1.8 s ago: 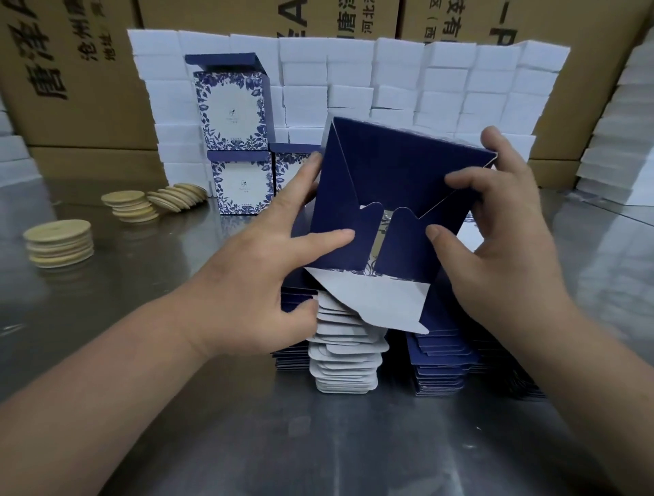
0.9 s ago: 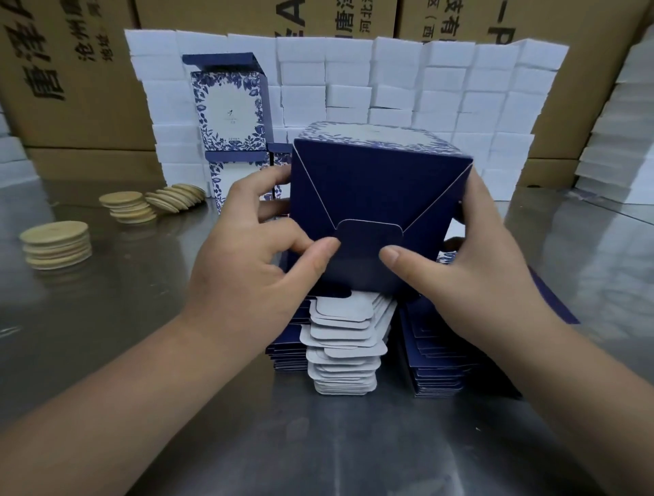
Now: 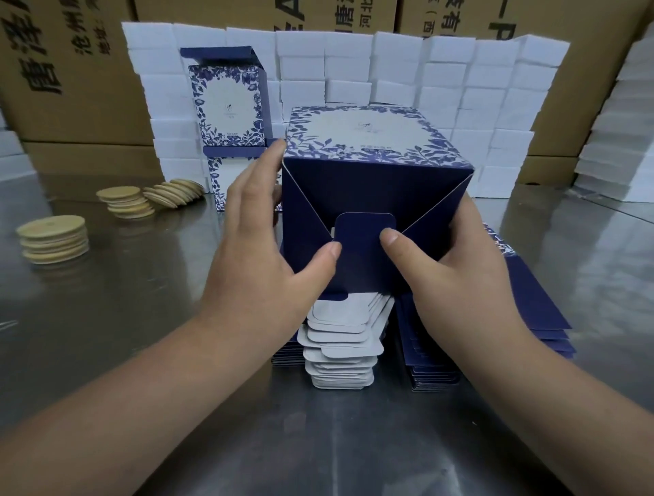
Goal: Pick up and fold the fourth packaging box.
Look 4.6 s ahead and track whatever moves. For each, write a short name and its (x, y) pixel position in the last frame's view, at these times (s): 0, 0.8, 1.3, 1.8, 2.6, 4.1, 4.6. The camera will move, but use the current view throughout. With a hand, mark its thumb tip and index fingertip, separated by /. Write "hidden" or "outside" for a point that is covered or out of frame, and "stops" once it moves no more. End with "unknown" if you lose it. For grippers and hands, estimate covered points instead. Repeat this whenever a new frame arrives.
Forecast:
navy floral packaging box (fourth): (372, 196) (373, 198) (374, 199) (375, 198) (377, 198) (362, 207) (363, 206)
left hand: (347, 250)/(315, 136) (341, 246)/(295, 153) (339, 242)/(300, 146) (344, 241)/(298, 145) (339, 236)/(293, 153) (335, 229)/(297, 151) (335, 226)/(298, 160)
right hand: (384, 233)/(408, 167) (370, 232)/(404, 185) (366, 230)/(400, 189) (367, 231)/(415, 181) (365, 233)/(416, 190) (369, 228)/(442, 145) (367, 230)/(448, 145)

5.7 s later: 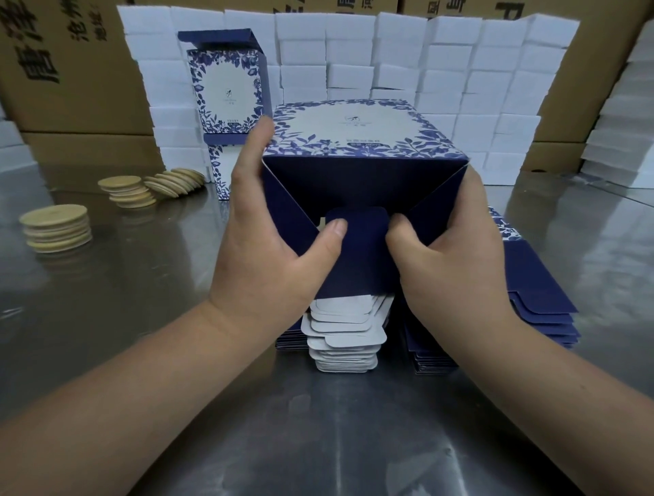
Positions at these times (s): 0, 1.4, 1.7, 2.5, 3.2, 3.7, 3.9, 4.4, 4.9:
navy floral packaging box (fourth): (360, 189) (365, 189) (356, 189) (371, 190) (364, 191) (366, 191) (375, 191) (373, 196) (376, 120)
left hand: (334, 219)/(270, 130) (322, 205)/(295, 130) (328, 204)/(285, 122) (331, 209)/(260, 109) (333, 206)/(287, 124) (331, 210)/(267, 121) (324, 198)/(267, 131) (253, 169)/(291, 193) (274, 163)/(255, 102)
right hand: (393, 217)/(414, 149) (364, 221)/(449, 119) (364, 224)/(451, 114) (374, 203)/(464, 102) (368, 214)/(435, 135) (374, 214)/(443, 118) (385, 205)/(451, 125) (475, 153)/(412, 196) (458, 181)/(456, 115)

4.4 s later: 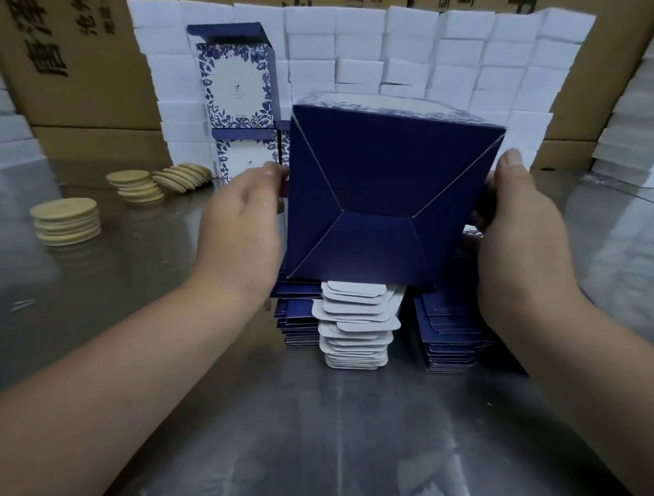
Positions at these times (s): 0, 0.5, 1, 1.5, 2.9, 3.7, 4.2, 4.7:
navy floral packaging box (fourth): (386, 191) (392, 114) (386, 120) (372, 145) (354, 175) (365, 186) (359, 206) (363, 199)
left hand: (266, 163)/(302, 188) (288, 157)/(271, 94) (264, 135)/(269, 126) (298, 190)/(280, 108) (242, 101)/(293, 139) (257, 132)/(283, 77) (270, 139)/(297, 101) (231, 99)/(303, 109)
right hand: (492, 149)/(428, 192) (474, 177)/(474, 109) (485, 139)/(456, 167) (441, 223)/(457, 113) (453, 141)/(426, 126) (443, 162)/(468, 57) unknown

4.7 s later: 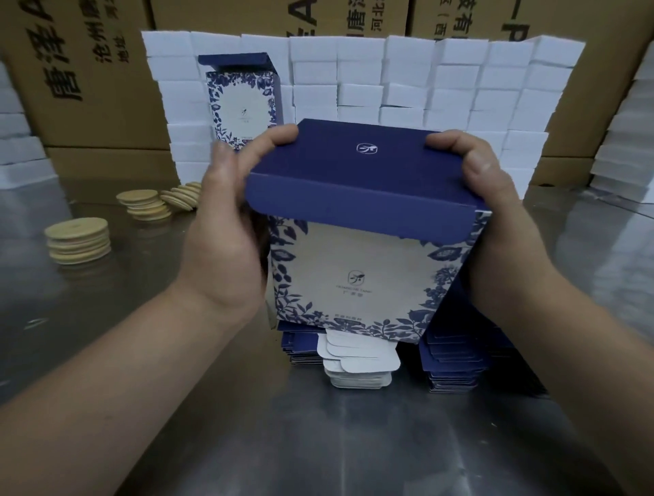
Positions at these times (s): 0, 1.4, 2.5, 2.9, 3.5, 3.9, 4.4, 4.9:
navy floral packaging box (fourth): (366, 225) (370, 207) (358, 203) (373, 202) (374, 204) (377, 203) (382, 202) (382, 196)
left hand: (243, 136)/(309, 141) (309, 170)/(293, 135) (268, 155)/(244, 94) (378, 209)/(370, 161) (390, 194)/(384, 163) (399, 186)/(396, 166) (406, 189)/(402, 173) (394, 221)/(348, 129)
right hand: (452, 162)/(427, 148) (463, 153)/(466, 105) (385, 222)/(378, 169) (373, 219)/(374, 160) (420, 176)/(426, 142) (436, 172)/(443, 125) (465, 167)/(459, 135) (466, 166)/(459, 131)

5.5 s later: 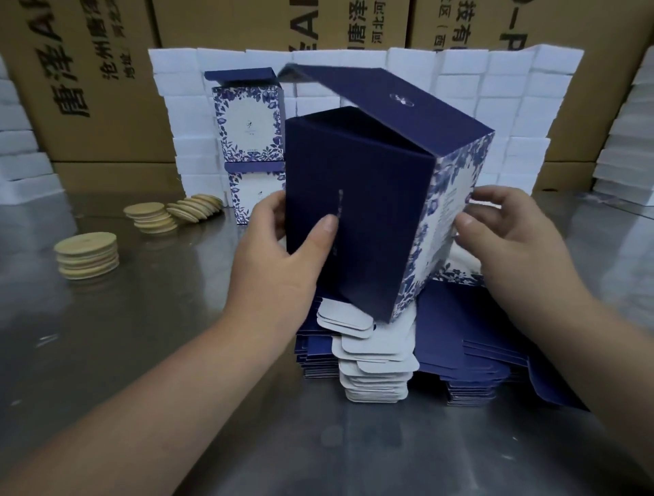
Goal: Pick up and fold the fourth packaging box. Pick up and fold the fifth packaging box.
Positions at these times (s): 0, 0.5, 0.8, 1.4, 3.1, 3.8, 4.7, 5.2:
navy floral packaging box (fourth): (383, 196) (397, 207) (367, 201) (325, 194) hidden hidden (243, 29) (243, 29)
navy floral packaging box (fifth): (439, 302) (439, 302) (439, 302) (439, 302) (439, 302) (439, 302) (439, 302) (420, 262)
left hand: (332, 215)/(314, 189) (367, 238)/(354, 193) (349, 238)/(314, 199) (385, 245)/(251, 152) unknown
right hand: (450, 210)/(458, 196) (473, 193)/(473, 181) (429, 228)/(432, 206) (391, 319)/(376, 246) unknown

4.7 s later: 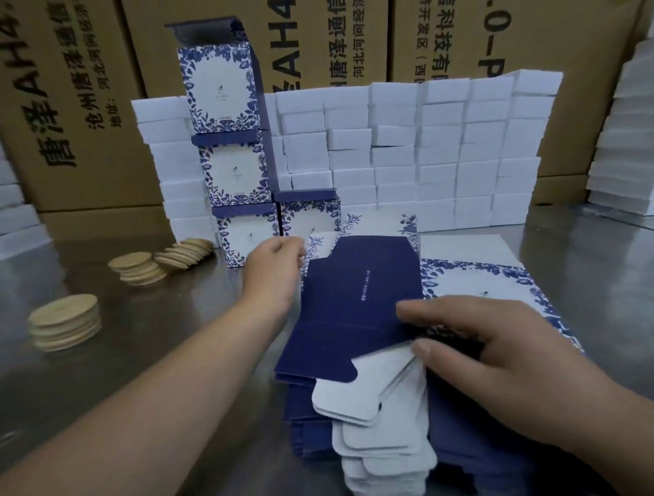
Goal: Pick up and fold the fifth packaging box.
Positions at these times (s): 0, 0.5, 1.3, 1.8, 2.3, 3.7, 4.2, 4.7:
navy floral packaging box (fifth): (414, 302) (422, 318) (413, 314) (408, 307) (417, 272) (415, 264) (422, 271) (429, 292)
left hand: (300, 244)/(307, 251) (290, 292)/(302, 283) (286, 292)/(307, 283) (274, 278)/(296, 267) (280, 280)/(285, 250) (275, 272)/(297, 241) (332, 300)/(331, 254) (329, 297)/(349, 256)
right hand: (409, 352)/(382, 318) (520, 258)/(515, 270) (513, 258)/(510, 279) (503, 254)/(494, 273) (537, 225)/(514, 210) (498, 262)/(507, 213) (462, 287)/(490, 190) (474, 309)/(509, 185)

